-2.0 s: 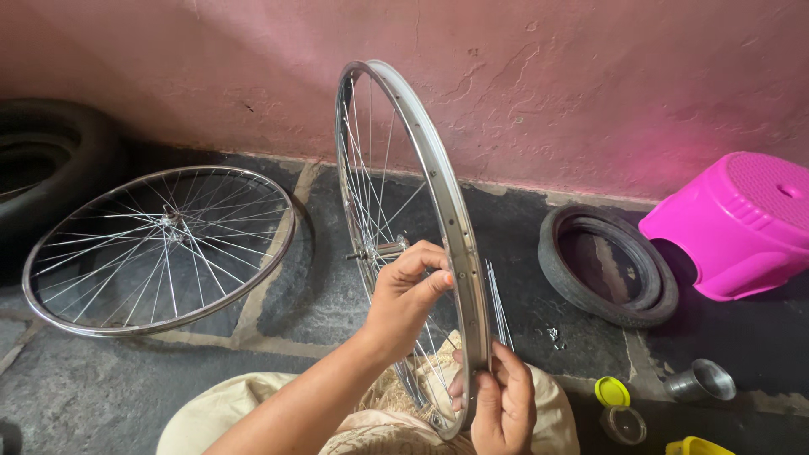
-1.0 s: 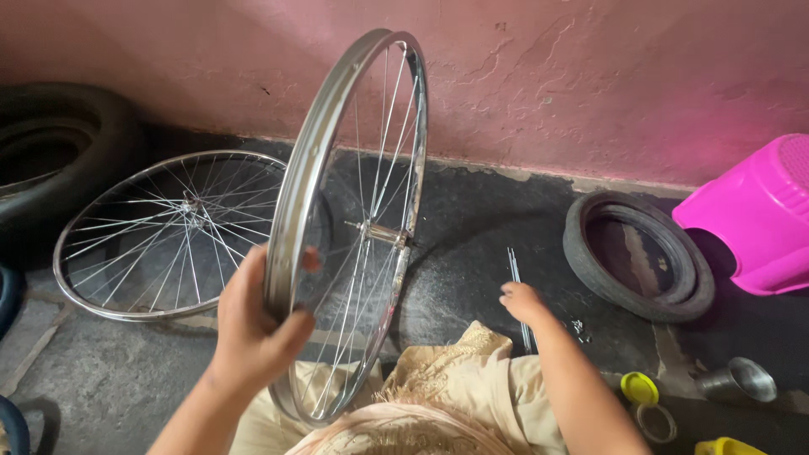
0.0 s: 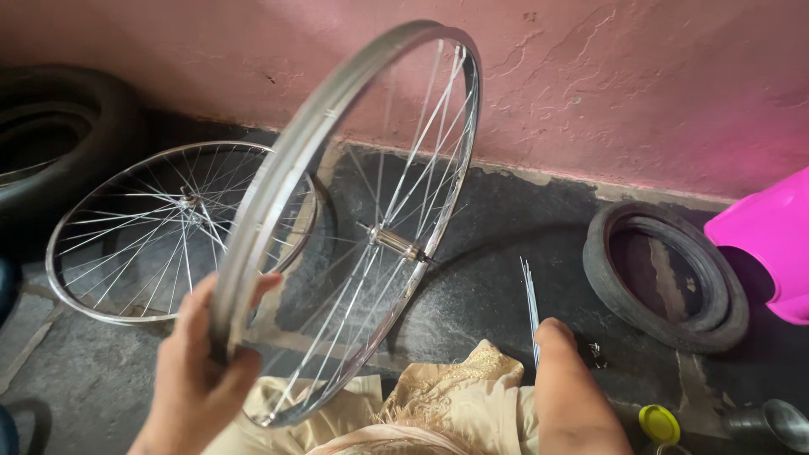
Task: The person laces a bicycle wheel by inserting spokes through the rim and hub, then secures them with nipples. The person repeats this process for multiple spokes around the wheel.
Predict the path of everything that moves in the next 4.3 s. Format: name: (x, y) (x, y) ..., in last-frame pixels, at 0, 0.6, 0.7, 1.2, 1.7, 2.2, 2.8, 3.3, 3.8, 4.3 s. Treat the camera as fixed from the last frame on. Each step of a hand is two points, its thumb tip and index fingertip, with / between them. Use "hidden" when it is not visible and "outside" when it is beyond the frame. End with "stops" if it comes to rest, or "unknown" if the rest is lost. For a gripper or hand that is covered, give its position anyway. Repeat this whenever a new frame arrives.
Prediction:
partly laced bicycle wheel: (373, 235) (328, 227) (329, 229) (343, 235) (341, 233) (345, 237) (346, 242) (349, 243) (356, 236) (376, 240)
single metal spoke: hidden (532, 283) (507, 277) (444, 278) (459, 273) (444, 283) (453, 290) (424, 271) (411, 246) (420, 250)
left hand: (246, 350)/(228, 269) (176, 339)/(152, 248) (180, 340)/(154, 251) (189, 346)/(167, 264) (191, 344)/(171, 262) (200, 345)/(178, 267) (203, 352)/(181, 274) (209, 351)/(190, 277) (253, 366)/(229, 306) (250, 383)/(273, 319)
right hand: (536, 335)/(542, 333) (526, 274)/(527, 271) (501, 277)/(494, 273) (442, 281)/(431, 272) (462, 285)/(456, 267) (455, 296)/(443, 279) (456, 299)/(444, 282) (441, 291)/(426, 272) (393, 252)/(401, 230) (406, 262)/(412, 235)

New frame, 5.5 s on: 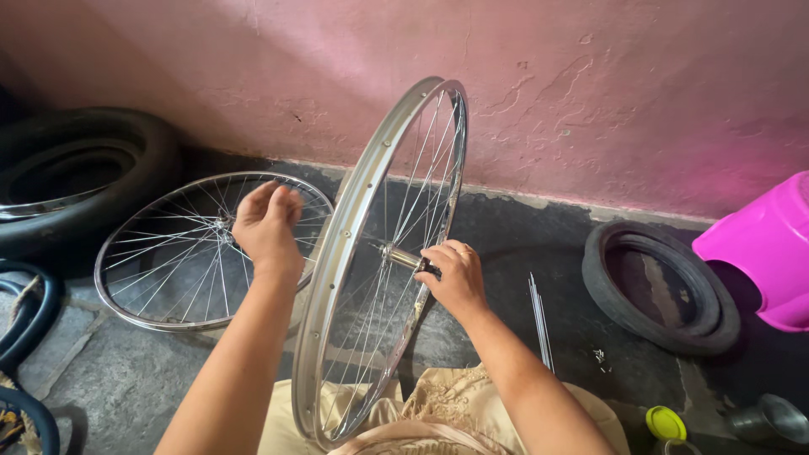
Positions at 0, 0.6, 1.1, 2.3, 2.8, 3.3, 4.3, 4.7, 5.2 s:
partly laced bicycle wheel: (389, 257) (397, 257) (400, 257) (407, 254) (396, 251) (382, 234) (391, 236) (440, 254) (471, 267)
left hand: (282, 180)/(278, 175) (410, 175)/(388, 160) (358, 200)/(371, 202) (341, 372)/(348, 327) (317, 374)/(325, 354) (306, 317)/(302, 298) (372, 290)/(371, 270) (501, 315)/(493, 304) (518, 354)/(523, 347)
right hand: (417, 277)/(424, 254) (423, 277)/(429, 255) (422, 278)/(428, 254) (436, 268)/(432, 259) (437, 276)/(442, 248) (602, 348)/(600, 340) (591, 332)/(591, 323) (453, 432)/(452, 424) outside

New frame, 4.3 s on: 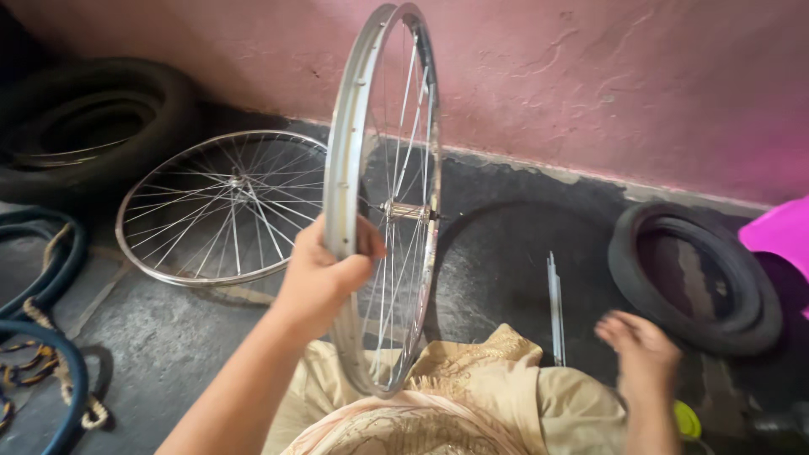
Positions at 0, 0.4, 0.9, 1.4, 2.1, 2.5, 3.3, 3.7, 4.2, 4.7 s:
partly laced bicycle wheel: (392, 209) (447, 230) (480, 247) (450, 255) (449, 250) (447, 253) (444, 255) (439, 256) stops
small spoke nipple: hidden hidden hidden hidden (554, 363) (545, 353) (543, 352) (536, 356) hidden hidden
left hand: (368, 266)/(369, 245) (505, 303)/(498, 290) (521, 344)/(528, 337) (508, 366)/(512, 365) (523, 356)/(525, 353) (521, 353)/(526, 350) (520, 347)/(527, 347) (518, 350)/(523, 349) (521, 350)/(528, 352) (520, 349)/(530, 348)
right hand: (609, 321)/(610, 312) (447, 412)/(446, 405) outside/(474, 452) outside (558, 373)/(568, 367) (541, 363)/(544, 355) (542, 365)/(551, 357) (537, 366)/(543, 362) (530, 389)/(529, 369) (533, 386)/(533, 357)

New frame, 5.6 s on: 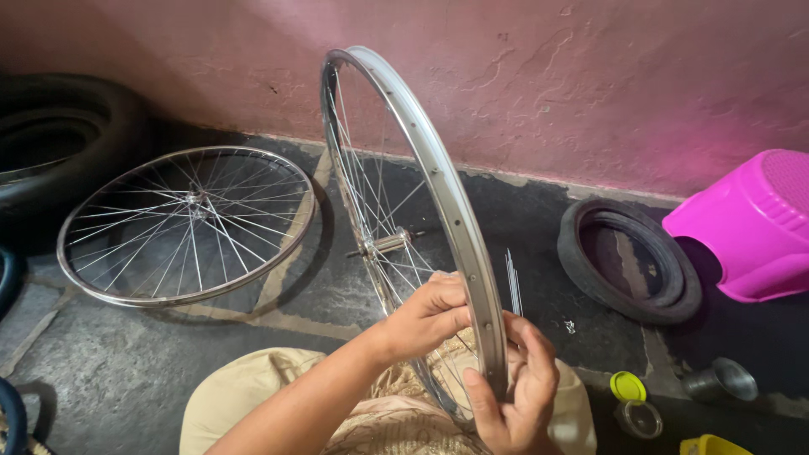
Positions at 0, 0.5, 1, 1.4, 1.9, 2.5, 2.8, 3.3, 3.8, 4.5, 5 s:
partly laced bicycle wheel: (403, 240) (404, 240) (402, 238) (407, 239) (402, 240) (415, 240) (410, 240) (412, 239) (366, 228) (340, 220) (365, 209)
left hand: (484, 320)/(492, 320) (481, 313)/(491, 318) (477, 306)/(488, 314) (476, 315)/(480, 306) (459, 299)/(470, 298) (437, 181)/(441, 168) (429, 177)/(443, 177) (436, 182)/(445, 179) (392, 219)/(356, 160) (301, 242)/(300, 161) (314, 308)/(297, 234)
right hand: (472, 373)/(531, 328) (469, 373)/(525, 328) (460, 366)/(505, 324) (461, 365)/(508, 325) (456, 367)/(500, 329) (458, 360)/(504, 325) (452, 360)/(500, 325) (454, 356)/(504, 325) (385, 367)/(381, 328) (395, 406)/(379, 381) (444, 361)/(435, 335)

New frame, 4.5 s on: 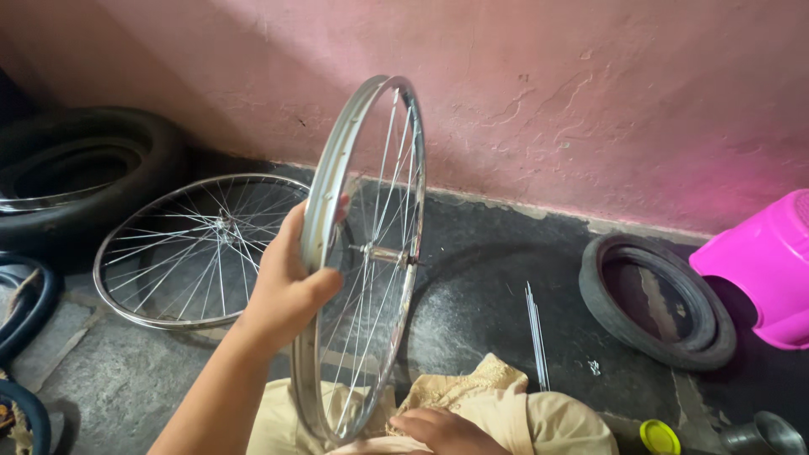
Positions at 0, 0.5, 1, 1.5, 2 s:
partly laced bicycle wheel: (370, 255) (393, 244) (363, 237) (356, 229) (358, 232)
left hand: (333, 276)/(335, 198) (340, 341)/(327, 267) (283, 295)/(266, 203) (238, 282)/(223, 189) (238, 287)/(221, 191)
right hand: (413, 446)/(397, 418) (464, 399)/(454, 370) (537, 349)/(549, 344) (541, 351)/(544, 350) (540, 363)/(542, 360)

